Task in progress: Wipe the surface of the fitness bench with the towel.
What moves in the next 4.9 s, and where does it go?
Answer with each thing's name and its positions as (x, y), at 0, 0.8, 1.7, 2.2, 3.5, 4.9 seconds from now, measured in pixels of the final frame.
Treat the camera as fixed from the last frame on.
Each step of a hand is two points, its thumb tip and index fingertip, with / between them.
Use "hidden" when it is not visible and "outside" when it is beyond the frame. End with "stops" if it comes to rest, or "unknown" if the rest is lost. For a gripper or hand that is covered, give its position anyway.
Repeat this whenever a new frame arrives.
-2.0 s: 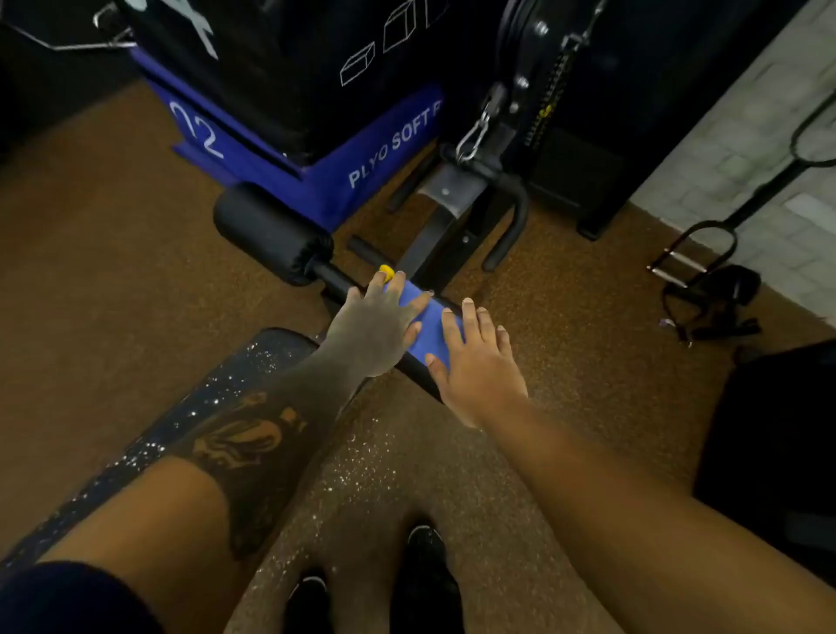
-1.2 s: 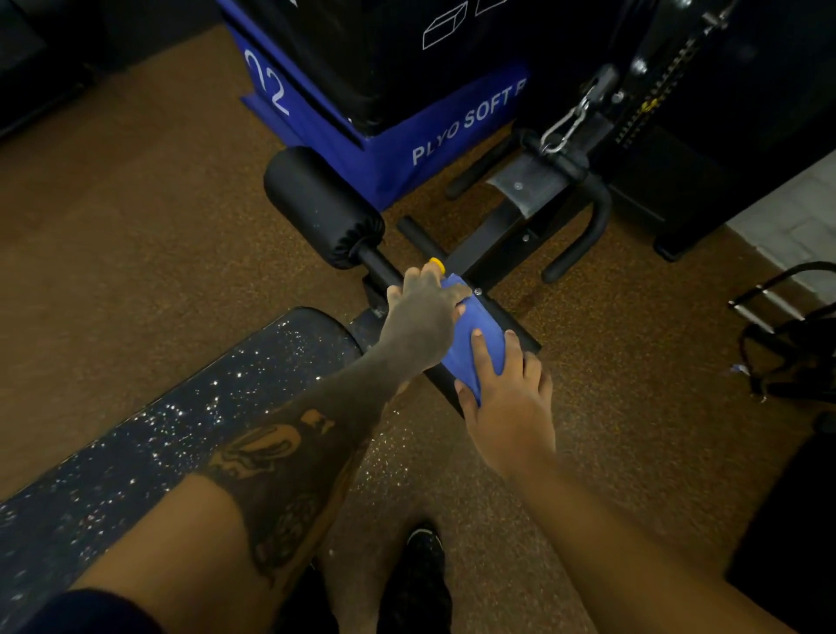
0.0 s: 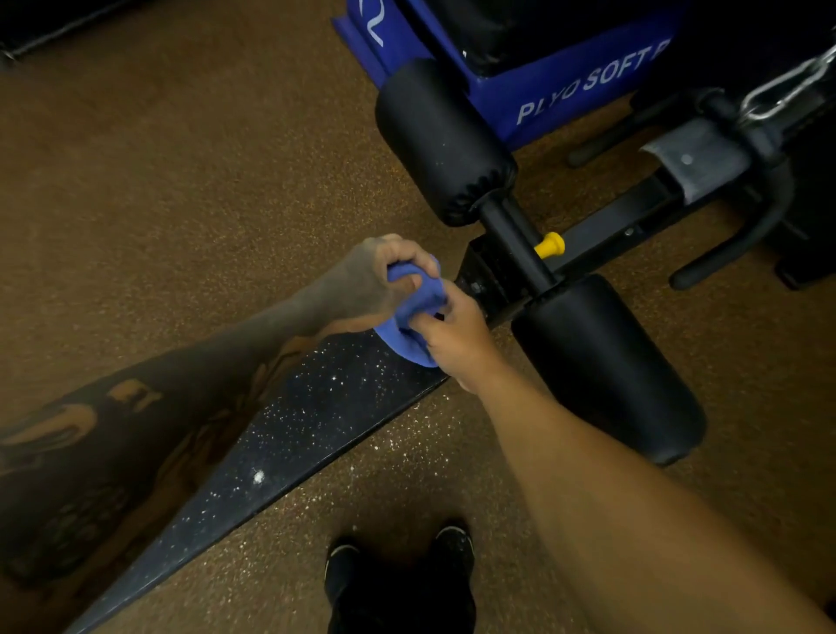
blue towel: (413, 314) (417, 329) (399, 312) (390, 335) (392, 306) (415, 346)
left hand: (408, 276)/(431, 272) (396, 273)/(404, 258) (390, 415)/(356, 331) (390, 414)/(349, 340) (382, 428)/(321, 354) (378, 434)/(322, 357)
right hand: (411, 316)/(411, 289) (427, 336)/(457, 307) (390, 348)/(415, 301) (372, 347)/(367, 295) (377, 305)/(366, 262) (404, 343)/(431, 301)

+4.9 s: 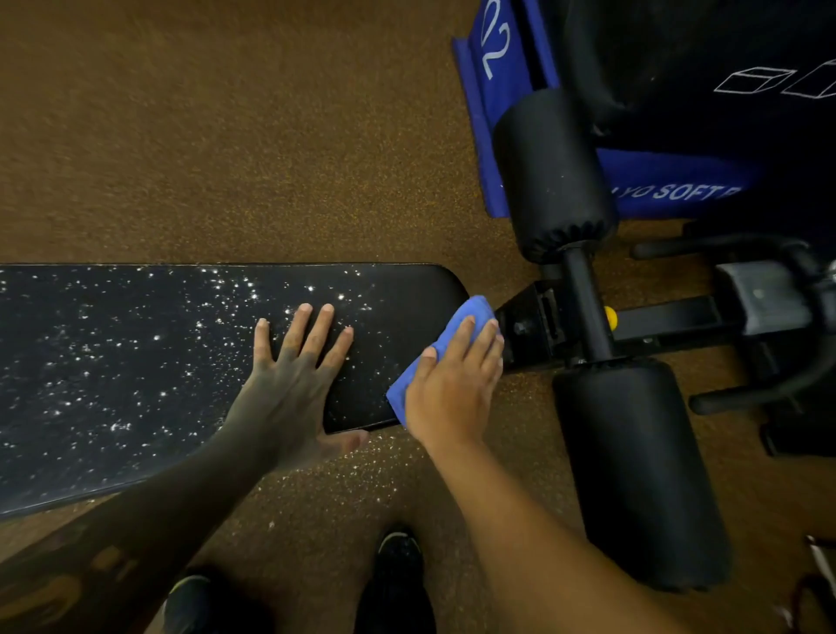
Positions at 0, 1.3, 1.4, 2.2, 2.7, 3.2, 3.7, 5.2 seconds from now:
blue towel: (441, 359) (406, 371) (384, 380) (371, 366) (379, 325) (389, 305) (328, 328) (342, 325)
left hand: (369, 435)/(341, 331) (348, 444)/(311, 325) (344, 448)/(307, 326) (336, 448)/(287, 320) (328, 449)/(284, 320) (328, 448)/(277, 317) (317, 456)/(276, 324) (288, 463)/(242, 321)
right hand: (434, 352)/(476, 321) (378, 395)/(381, 342) (369, 408)/(361, 356) (342, 369)/(351, 306) (344, 303)/(363, 256) (371, 276)/(385, 237) (310, 326)/(294, 282) (317, 324)/(316, 279)

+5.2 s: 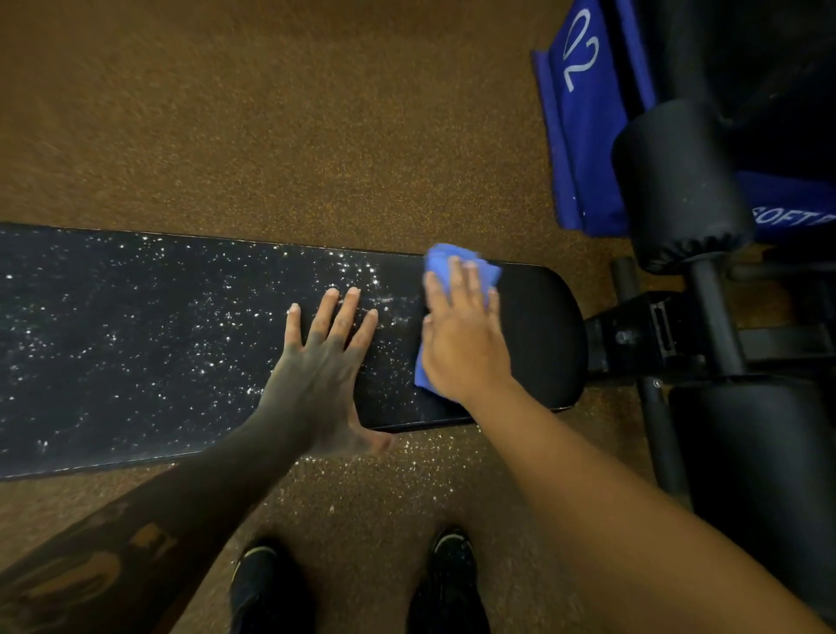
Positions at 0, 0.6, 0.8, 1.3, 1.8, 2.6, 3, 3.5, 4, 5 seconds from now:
blue towel: (455, 316) (426, 325) (474, 309) (466, 311) (431, 369) (464, 372) (422, 386) (436, 336) (386, 331) (358, 337)
left hand: (405, 443)/(367, 303) (399, 443)/(365, 305) (397, 443)/(364, 305) (397, 441)/(363, 304) (393, 446)/(369, 313) (383, 447)/(364, 309) (386, 448)/(355, 310) (375, 442)/(313, 304) (357, 447)/(302, 309) (343, 450)/(293, 310)
right hand: (432, 313)/(434, 270) (421, 329)/(408, 281) (457, 302)/(460, 256) (454, 306)/(456, 258) (417, 383)/(409, 330) (447, 374)/(463, 334) (403, 397)/(407, 348) (423, 322)/(447, 273) (375, 321)/(380, 266) (350, 334)/(346, 283)

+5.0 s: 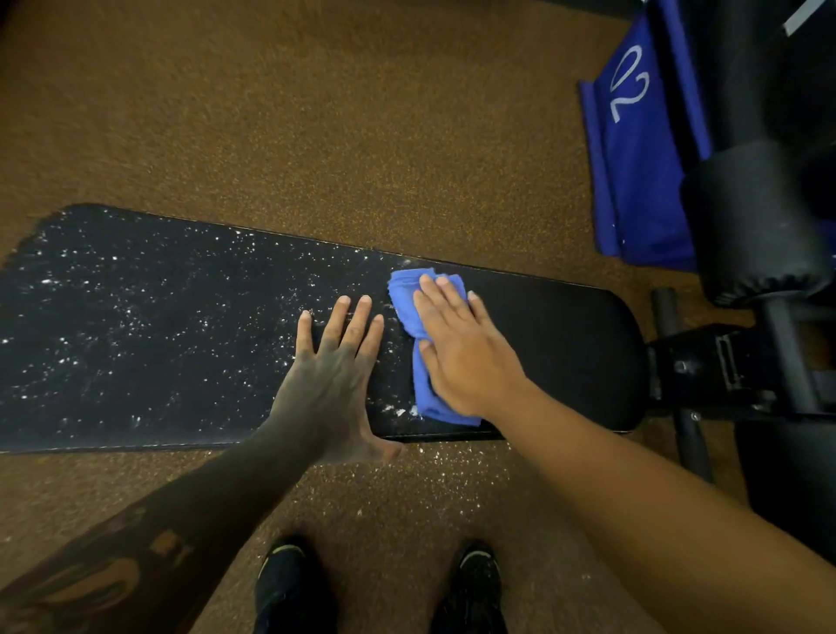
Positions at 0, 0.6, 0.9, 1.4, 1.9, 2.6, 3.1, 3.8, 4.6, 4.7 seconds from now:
blue towel: (432, 344) (432, 308) (421, 316) (411, 308) (411, 294) (402, 321) (425, 368) (396, 407) (419, 378) (403, 376)
left hand: (417, 452)/(373, 312) (409, 452)/(367, 309) (408, 450)/(367, 309) (380, 454)/(353, 309) (377, 449)/(331, 309) (378, 453)/(339, 309) (377, 451)/(342, 310) (351, 458)/(342, 319) (330, 455)/(315, 310) (331, 456)/(310, 310)
right hand: (427, 340)/(423, 290) (419, 302)/(429, 255) (413, 306)/(413, 259) (406, 302)/(413, 253) (401, 292)/(415, 245) (414, 322)/(401, 277) (414, 378)/(432, 330) (389, 425)/(408, 377) (416, 380)/(443, 342) (383, 381)/(411, 338)

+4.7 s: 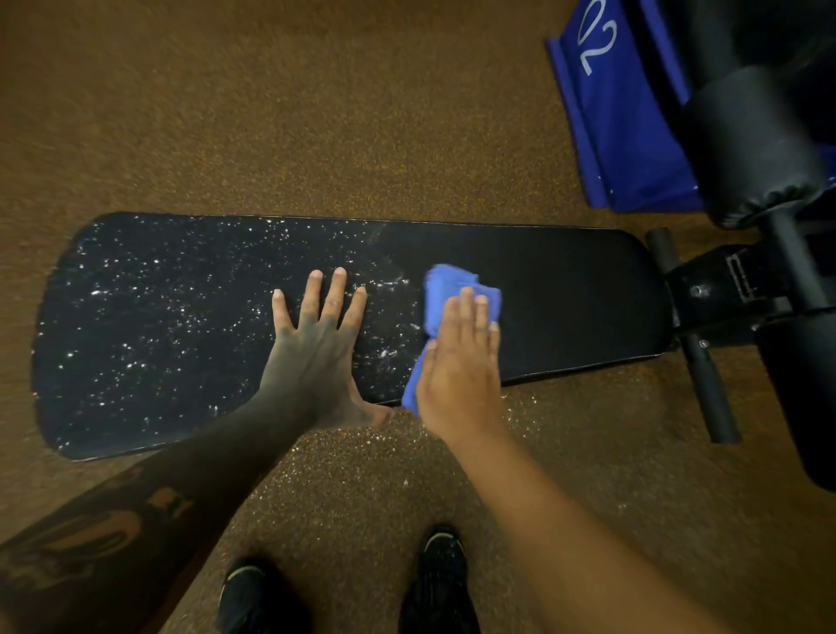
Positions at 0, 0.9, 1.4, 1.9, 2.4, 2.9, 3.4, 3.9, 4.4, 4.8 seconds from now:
blue towel: (453, 333) (458, 276) (405, 303) (373, 277) (404, 255) (362, 306) (411, 312) (382, 355) (400, 366) (408, 347)
left hand: (402, 415)/(354, 285) (396, 416)/(341, 285) (370, 409)/(316, 274) (362, 414)/(308, 279) (360, 415)/(304, 280) (355, 418)/(300, 281) (345, 423)/(299, 283) (344, 423)/(298, 287) (327, 431)/(298, 286) (323, 430)/(292, 286)
right hand: (436, 340)/(454, 297) (451, 270)/(462, 230) (386, 301)/(390, 248) (357, 261)/(356, 220) (404, 233)/(404, 212) (363, 304)/(339, 268) (408, 299)/(407, 263) (381, 362)/(381, 314) (405, 370)/(410, 327) (413, 344)/(420, 301)

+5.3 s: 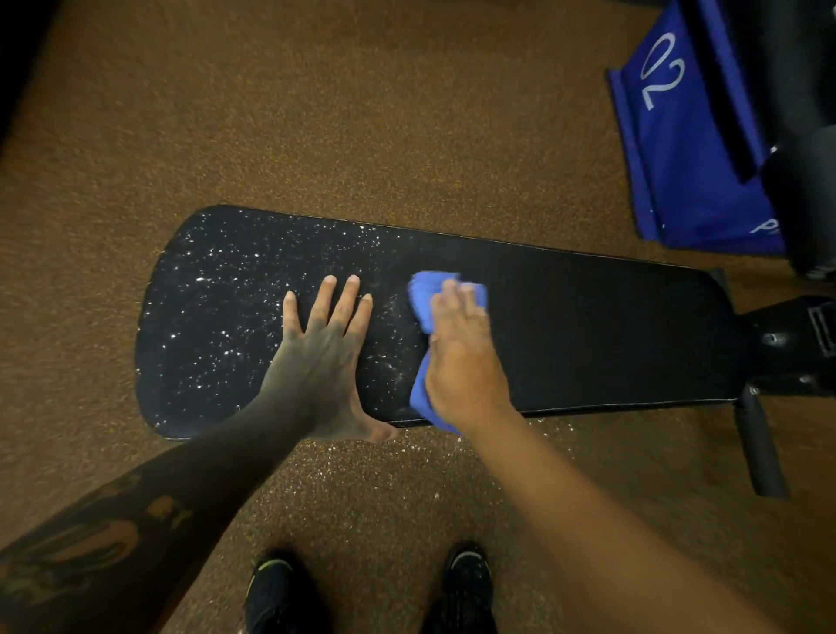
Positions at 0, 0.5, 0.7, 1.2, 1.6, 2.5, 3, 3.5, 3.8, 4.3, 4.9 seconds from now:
blue towel: (445, 344) (441, 341) (436, 340) (426, 358) (431, 365) (447, 326) (421, 306) (402, 287) (389, 280) (406, 263) (432, 330)
left hand: (404, 435)/(362, 290) (404, 436)/(359, 291) (404, 435)/(359, 289) (404, 434)/(357, 291) (398, 433)/(359, 292) (381, 424)/(349, 293) (373, 427)/(328, 287) (372, 427)/(328, 288) (373, 427)/(328, 287) (372, 429)/(328, 286) (364, 432)/(330, 289)
right hand: (446, 340)/(442, 295) (454, 332)/(433, 300) (444, 343)/(428, 299) (439, 360)/(416, 318) (417, 368)/(420, 322) (423, 316)/(431, 268) (397, 305)/(403, 256) (397, 279)/(384, 230) (387, 274)/(367, 226) (399, 257)/(386, 209) (434, 336)/(418, 288)

